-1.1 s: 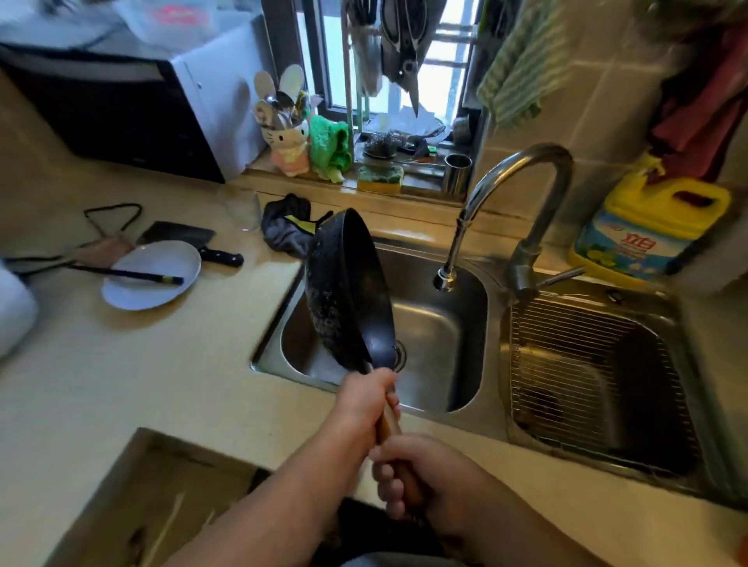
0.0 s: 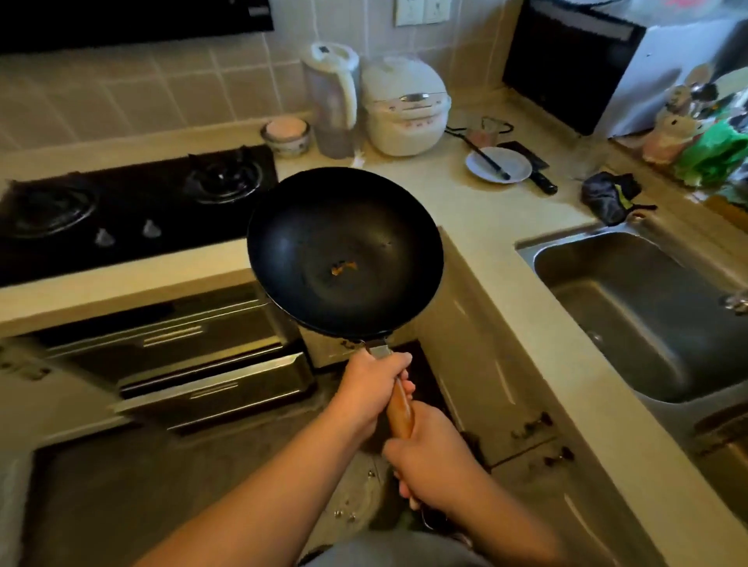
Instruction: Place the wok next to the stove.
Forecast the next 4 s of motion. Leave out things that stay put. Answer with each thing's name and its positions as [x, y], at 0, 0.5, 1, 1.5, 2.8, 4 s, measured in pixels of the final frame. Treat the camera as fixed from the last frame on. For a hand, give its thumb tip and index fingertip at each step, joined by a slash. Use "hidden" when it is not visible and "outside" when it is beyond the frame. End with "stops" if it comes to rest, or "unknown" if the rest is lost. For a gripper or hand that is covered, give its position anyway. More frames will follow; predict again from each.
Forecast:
black wok with wooden handle: [346, 255] [30, 361] outside outside outside outside
left hand: [408, 354]/[408, 365] [160, 439]/[166, 441] outside/[5, 451] outside outside outside
right hand: [389, 453]/[382, 437] outside/[132, 554] outside outside outside outside

